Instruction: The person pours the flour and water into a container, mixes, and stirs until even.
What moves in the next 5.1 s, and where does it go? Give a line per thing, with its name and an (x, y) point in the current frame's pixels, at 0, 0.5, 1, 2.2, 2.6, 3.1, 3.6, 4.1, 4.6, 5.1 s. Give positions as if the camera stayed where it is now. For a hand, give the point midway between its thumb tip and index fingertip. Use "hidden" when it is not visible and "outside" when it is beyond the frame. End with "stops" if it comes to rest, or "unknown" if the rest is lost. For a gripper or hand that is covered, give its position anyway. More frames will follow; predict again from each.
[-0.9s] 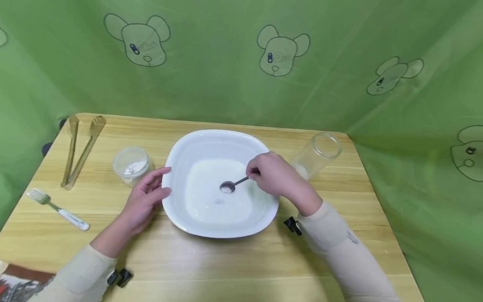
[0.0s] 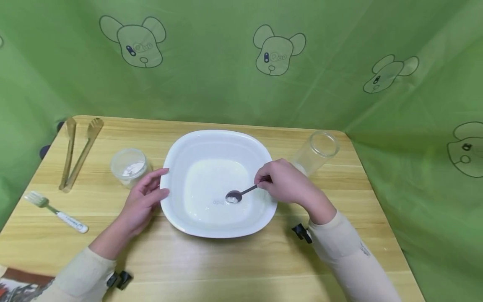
dark brown spoon: (248, 190) (252, 186) (258, 184) (310, 204) (306, 210) (303, 215) (302, 219) (304, 220) stops
right hand: (269, 184) (276, 183) (287, 184) (345, 215) (338, 218) (333, 221) (333, 223) (330, 231) stops

